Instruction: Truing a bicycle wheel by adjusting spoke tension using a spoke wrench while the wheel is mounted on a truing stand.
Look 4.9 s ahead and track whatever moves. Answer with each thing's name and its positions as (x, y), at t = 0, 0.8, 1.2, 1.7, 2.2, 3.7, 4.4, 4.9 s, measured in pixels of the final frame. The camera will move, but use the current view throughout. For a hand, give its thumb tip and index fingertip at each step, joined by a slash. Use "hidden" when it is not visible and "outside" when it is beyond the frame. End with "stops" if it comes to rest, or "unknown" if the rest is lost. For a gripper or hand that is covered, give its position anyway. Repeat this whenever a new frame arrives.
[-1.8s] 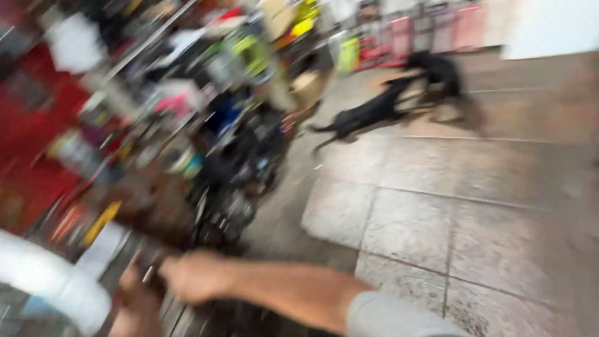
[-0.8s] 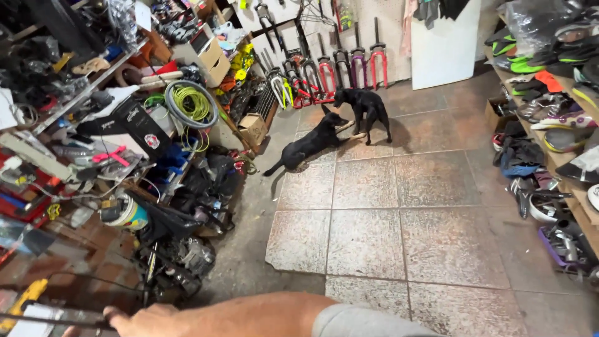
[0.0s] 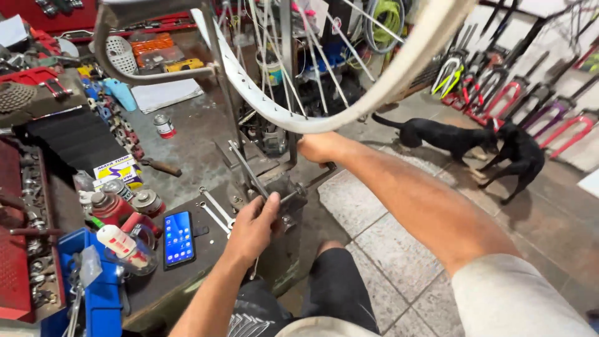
pivoting metal truing gauge arm with round knob: (295, 190) (312, 175) (317, 174) (309, 183) (309, 174) (314, 148) (300, 153) (302, 157)
left hand: (276, 193)/(276, 221) (214, 205)/(213, 209) (215, 214)/(208, 207) (306, 211)/(283, 185) (312, 167)/(291, 189) (275, 121)/(277, 160) (308, 153)/(307, 145) (312, 143)/(297, 154)
right hand: (295, 143)/(305, 155) (311, 144)/(311, 133) (319, 173)/(320, 130) (311, 148)/(317, 133) (296, 141)/(296, 103) (321, 139)/(319, 135) (303, 159)/(291, 150) (298, 166)/(291, 147)

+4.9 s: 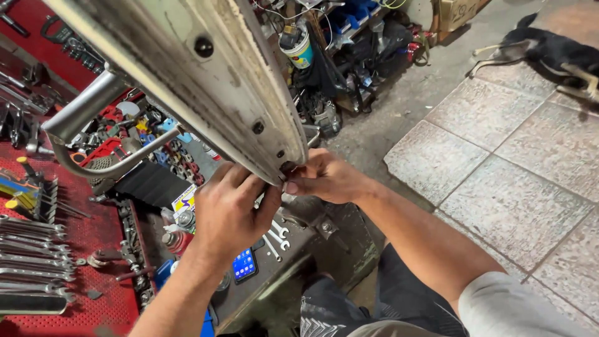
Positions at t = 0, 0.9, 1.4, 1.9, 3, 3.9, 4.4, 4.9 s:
pivoting metal truing gauge arm with round knob: (279, 183) (276, 185) (274, 189) (276, 186) (269, 187) (287, 173) (310, 156) (247, 197)
left hand: (274, 173)/(262, 189) (266, 176)/(259, 191) (266, 179)/(262, 183) (266, 176)/(264, 179) (270, 183)/(266, 183) (263, 181)/(236, 174) (262, 172)/(235, 177) (250, 214)/(234, 208)
right hand: (287, 187)/(273, 170) (287, 185)/(274, 181) (294, 182)/(281, 167) (283, 191)/(276, 189) (287, 192)/(279, 194) (298, 131)/(287, 89) (319, 129)/(322, 91) outside

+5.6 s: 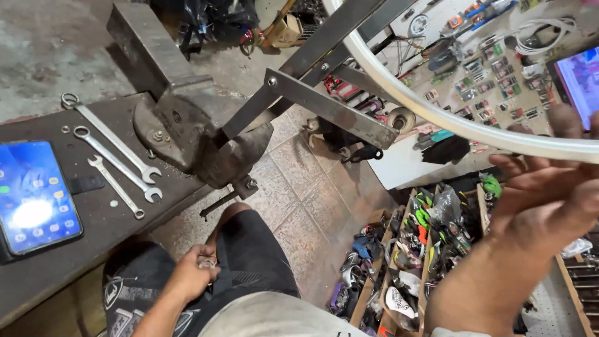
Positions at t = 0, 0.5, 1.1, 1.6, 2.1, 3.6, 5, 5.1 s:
silver spoked bicycle wheel: (477, 75) (485, 75) (493, 75) (479, 75) (485, 76) (490, 76) outside outside
round metal spoke wrench: (205, 262) (202, 261) (198, 255) (195, 260) (193, 263) (192, 264) outside outside
left hand: (215, 272)/(213, 255) (215, 261)/(207, 262) (200, 243)/(205, 255) (196, 243)/(200, 251) (193, 243)/(196, 250) (191, 243)/(193, 251) outside outside

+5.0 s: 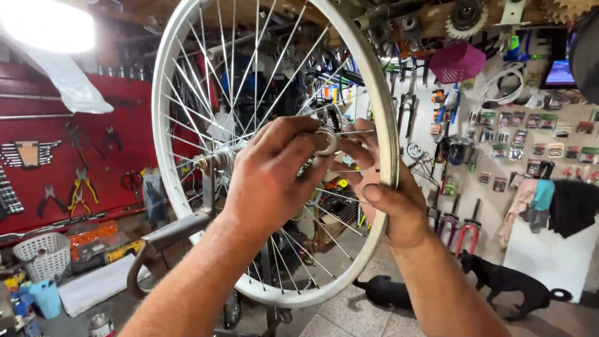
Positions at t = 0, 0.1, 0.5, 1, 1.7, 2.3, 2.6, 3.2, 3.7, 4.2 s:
silver spoked bicycle wheel: (267, 150) (270, 149) (265, 152) (272, 153) (268, 156) (263, 161) (253, 165) (264, 159) (308, 163) (287, 152)
round metal spoke wrench: (324, 141) (324, 139) (347, 124) (378, 116) (374, 115) (370, 114) (367, 115) (361, 117) (377, 118) (368, 126)
left hand: (334, 153)/(324, 140) (336, 152)/(326, 138) (355, 139)/(348, 120) (380, 135)/(379, 104) (367, 121)/(364, 121) (371, 130)/(367, 103) (362, 102)/(364, 98) (346, 108)/(365, 97) (369, 120)/(369, 144) (373, 114)/(371, 145)
right hand: (367, 191)/(355, 124) (368, 188)/(356, 123) (378, 170)/(364, 109) (388, 172)/(376, 119) (390, 173)/(397, 85) (383, 176)/(383, 84) (378, 166)/(379, 126) (364, 140)/(358, 89) (368, 126)/(374, 121) (400, 177)/(361, 146)

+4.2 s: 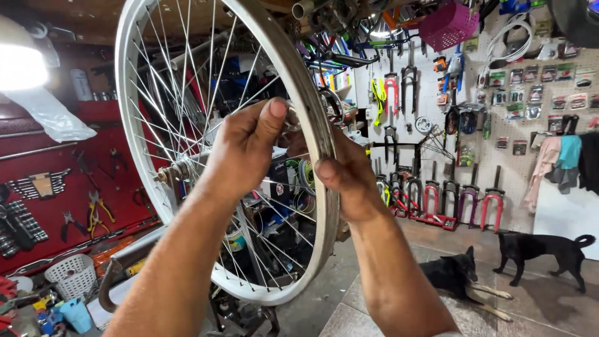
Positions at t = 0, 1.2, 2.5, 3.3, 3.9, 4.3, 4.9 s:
silver spoked bicycle wheel: (220, 150) (200, 157) (198, 162) (238, 158) (246, 148) (237, 153) (225, 155)
round metal spoke wrench: (290, 114) (276, 123) (286, 130) (297, 139) (309, 131) (311, 127) (311, 123)
left hand: (287, 102)/(302, 131) (295, 140)/(272, 112) (285, 140)/(284, 118) (282, 128)/(296, 137) (306, 136)/(313, 153) (308, 113)/(317, 150) (305, 113)/(310, 120)
right hand: (327, 158)/(298, 133) (337, 117)/(302, 108) (288, 169)/(300, 104) (315, 142)/(285, 118) (302, 143)/(316, 141) (331, 172)/(317, 149) (325, 147)/(316, 116)

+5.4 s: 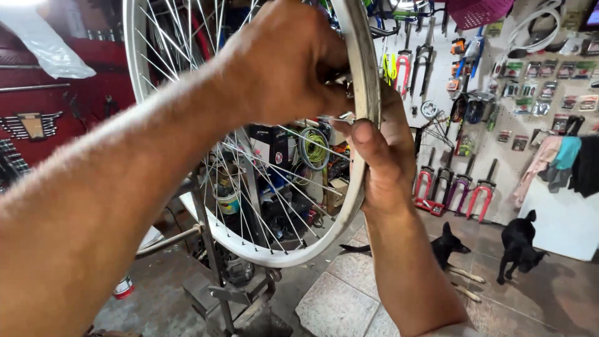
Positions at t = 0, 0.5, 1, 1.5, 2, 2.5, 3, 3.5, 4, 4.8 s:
silver spoked bicycle wheel: (248, 112) (239, 104) (235, 109) (235, 108) (236, 112) (243, 119) (238, 109) (232, 108) (238, 108) (244, 116)
round metal spoke wrench: (343, 82) (312, 49) (328, 85) (327, 91) (335, 85) (342, 80) (337, 84) (335, 91) (310, 46) hidden
left hand: (345, 105)/(327, 91) (328, 79)/(298, 68) (347, 109)/(326, 65) (347, 110)/(321, 78) (336, 75)/(333, 99) (349, 116)/(330, 88) (335, 96)/(331, 65) (340, 80)/(343, 79) (319, 63)/(302, 50) unknown
right hand: (360, 131)/(361, 81) (335, 172)/(324, 123) (346, 154)/(346, 97) (343, 156)/(340, 100) (348, 154)/(343, 95) (345, 158)/(358, 94) (342, 152)/(363, 64) (341, 147)/(352, 94) (346, 149)/(338, 100) (347, 152)/(338, 107)

